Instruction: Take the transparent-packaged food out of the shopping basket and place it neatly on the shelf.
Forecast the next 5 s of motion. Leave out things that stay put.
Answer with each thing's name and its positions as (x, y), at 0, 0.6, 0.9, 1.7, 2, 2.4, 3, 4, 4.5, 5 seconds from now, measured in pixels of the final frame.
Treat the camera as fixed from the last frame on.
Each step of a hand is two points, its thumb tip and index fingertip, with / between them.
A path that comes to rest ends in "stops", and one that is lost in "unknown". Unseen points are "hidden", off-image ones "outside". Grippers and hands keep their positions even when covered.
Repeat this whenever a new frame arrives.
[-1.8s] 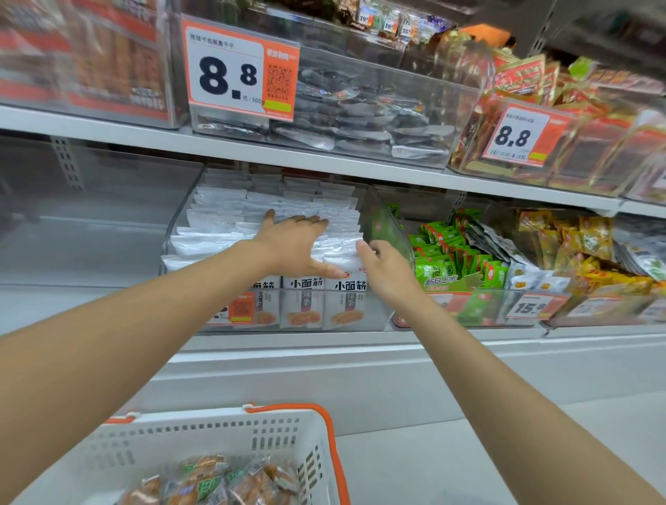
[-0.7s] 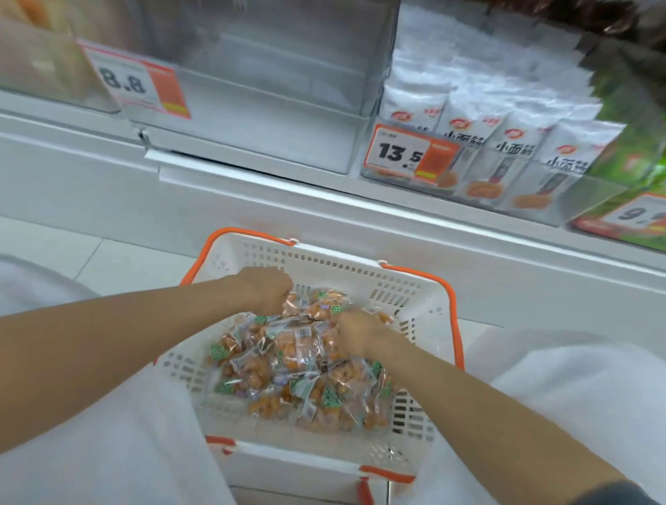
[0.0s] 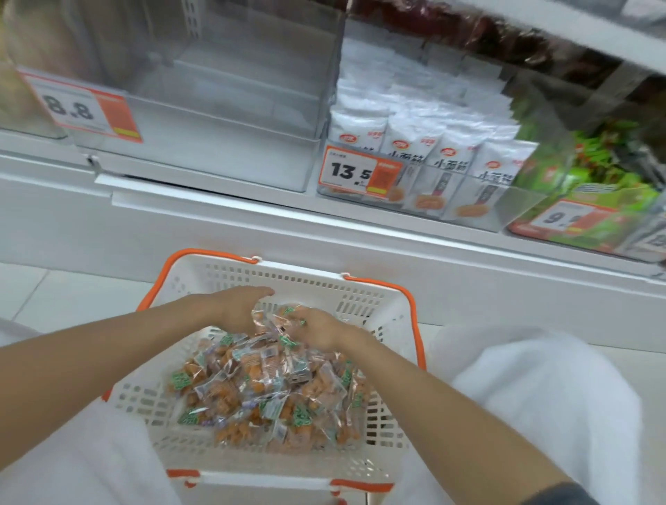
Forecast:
clear snack packet with green label: (279, 324) (300, 279) (287, 261) (193, 13) (183, 49) (170, 40) stops
clear snack packet with green label: hidden hidden hidden hidden hidden hidden hidden (275, 356) (254, 361) (249, 283)
left hand: (260, 329)/(275, 291) (300, 251)/(303, 269) (282, 237)/(280, 258) (107, 57)/(113, 78) (94, 68)/(89, 101) (102, 129)/(83, 98) (87, 69)/(90, 99) (217, 298)/(217, 294) (230, 304)/(239, 292) (261, 247)/(244, 266)
right hand: (287, 328)/(286, 314) (310, 255)/(306, 291) (293, 254)/(288, 274) (195, 38)/(207, 34) (176, 61)/(187, 65) (165, 51)/(178, 55) (195, 72)/(209, 67) (288, 349)/(278, 339) (277, 367)/(267, 366) (270, 271)/(266, 277)

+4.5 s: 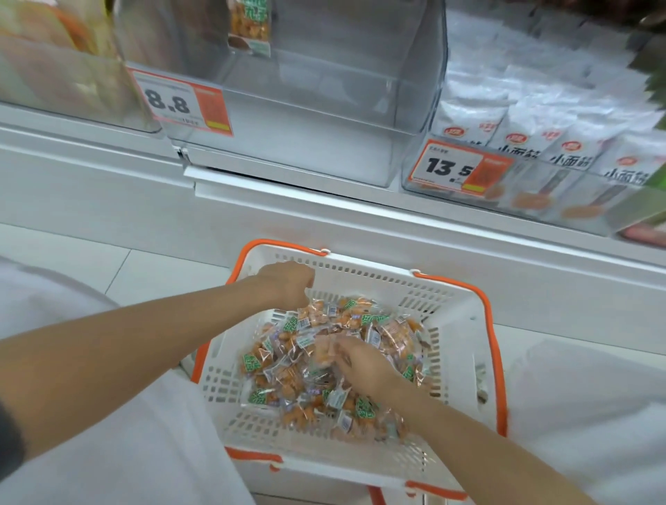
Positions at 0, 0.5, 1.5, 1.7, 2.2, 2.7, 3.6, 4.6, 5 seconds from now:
clear snack packet with green label: (324, 352) (335, 280) (292, 23) (269, 19) (253, 35) (252, 33) (248, 17) stops
clear snack packet with green label: hidden hidden hidden hidden hidden hidden hidden (341, 305) (339, 269)
left hand: (304, 296)/(311, 284) (342, 243)/(324, 262) outside outside (234, 20)/outside (244, 47)/(233, 10) (291, 113)/(281, 111) (326, 287)/(316, 281) (352, 240)/(322, 264)
right hand: (346, 359)/(335, 357) (355, 270)/(348, 274) (294, 41)/(290, 36) (269, 28)/(271, 28) (255, 50)/(264, 52) (260, 54)/(258, 49) (316, 122)/(310, 113) (350, 288)/(350, 301) (355, 246)/(350, 262)

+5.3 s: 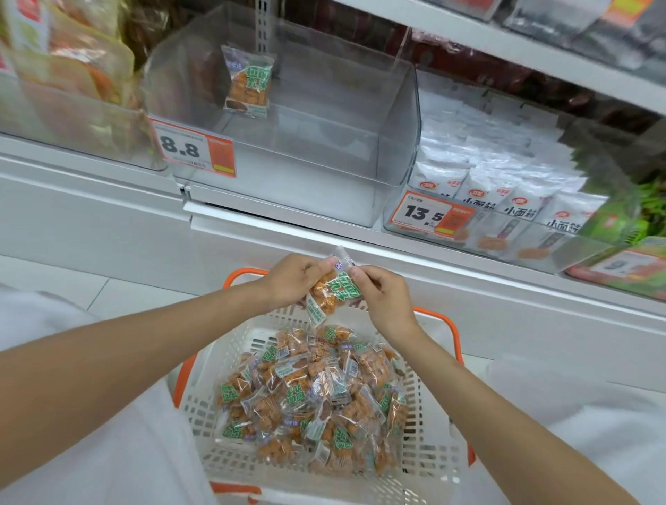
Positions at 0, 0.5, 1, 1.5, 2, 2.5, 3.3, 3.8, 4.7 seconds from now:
clear snack packet with green label: (332, 288) (338, 265) (305, 103) (262, 100) (251, 105) (242, 99) (240, 87) stops
clear snack packet with green label: hidden hidden hidden hidden hidden hidden hidden (332, 366) (332, 337)
left hand: (337, 259)/(331, 290) (332, 235)/(322, 269) (289, 60)/(265, 107) (229, 84)/(238, 84) (234, 102)/(234, 79) (227, 107)/(227, 84) (303, 289)/(301, 288) (297, 347)/(297, 352) (317, 339)/(317, 306)
right hand: (352, 270)/(342, 276) (335, 275)/(336, 279) (296, 110)/(303, 118) (250, 104)/(260, 100) (233, 105)/(250, 116) (252, 123)/(248, 106) (335, 293)/(326, 289) (348, 407)/(320, 369) (353, 338)/(349, 342)

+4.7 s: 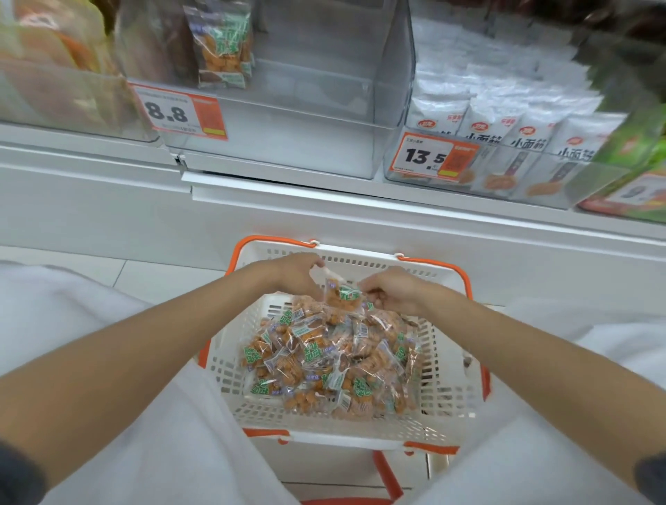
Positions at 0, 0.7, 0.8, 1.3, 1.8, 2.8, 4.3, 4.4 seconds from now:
clear snack packet with green label: (342, 294) (336, 246) (336, 241) (312, 90) (226, 50) (222, 67) (214, 56) (214, 56)
left hand: (327, 296)/(325, 266) (333, 219)/(327, 240) (332, 210)/(319, 239) (296, 51)/(273, 96) (194, 10)/(213, 39) (212, 86)/(209, 47) (321, 278)/(318, 283) (320, 282)/(317, 289)
right hand: (363, 293)/(360, 297) (331, 246)/(357, 249) (329, 240)/(361, 246) (305, 121)/(308, 99) (221, 65)/(228, 60) (230, 98)/(234, 89) (388, 345)/(368, 320) (387, 340)/(370, 321)

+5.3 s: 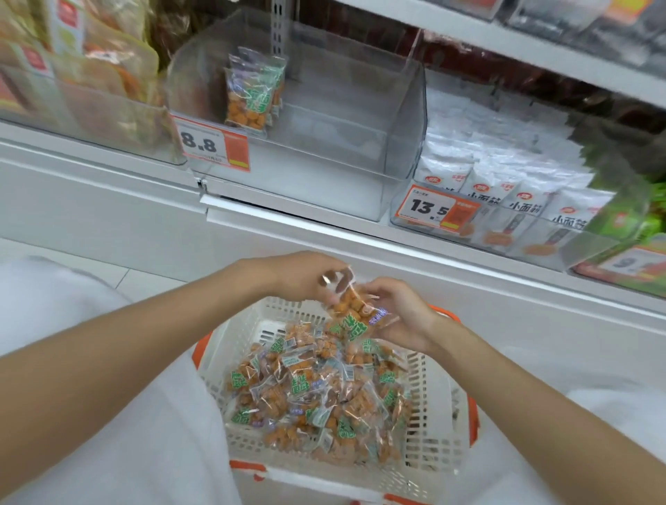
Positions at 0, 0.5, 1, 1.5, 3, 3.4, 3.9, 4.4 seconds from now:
clear snack packet with green label: (356, 307) (340, 275) (352, 189) (253, 101) (244, 106) stops
clear snack packet with green label: hidden hidden hidden hidden hidden hidden (361, 388) (358, 292)
left hand: (339, 303)/(351, 289) (335, 263)/(331, 257) (335, 192)/(330, 167) (248, 123)/(228, 121) (303, 198)/(301, 196) (293, 303)/(296, 293) (296, 302)/(298, 293) (342, 296)/(361, 268)
right hand: (357, 291)/(351, 299) (347, 266)/(336, 270) (354, 206)/(362, 183) (257, 106)/(265, 85) (340, 205)/(332, 197) (370, 385)/(366, 374) (370, 402)/(371, 385) (366, 296)/(354, 301)

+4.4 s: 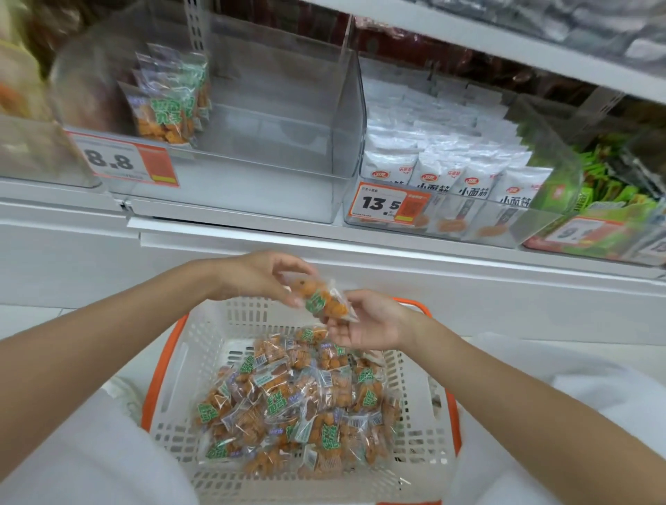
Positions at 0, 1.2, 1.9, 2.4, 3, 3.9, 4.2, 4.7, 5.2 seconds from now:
clear snack packet with green label: (322, 300) (231, 136) (157, 130) (153, 125) (147, 121) stops
clear snack packet with green label: (335, 355) (335, 355) (335, 355) (335, 355) (335, 355) (341, 352) (335, 325) (294, 284) (248, 150)
left hand: (302, 310)/(320, 275) (218, 115)/(214, 103) (148, 116)/(148, 99) (142, 111)/(138, 75) (263, 234)/(258, 230) (298, 333)/(296, 331) (314, 317)/(295, 311) (292, 275)/(291, 263) (229, 122)/(230, 104)
right hand: (330, 303)/(318, 311) (226, 147)/(239, 149) (165, 156)/(175, 148) (180, 162)/(197, 155) (292, 236)/(287, 234) (366, 356)/(357, 349) (352, 318)/(347, 287) (302, 301)/(303, 293) (252, 180)/(258, 178)

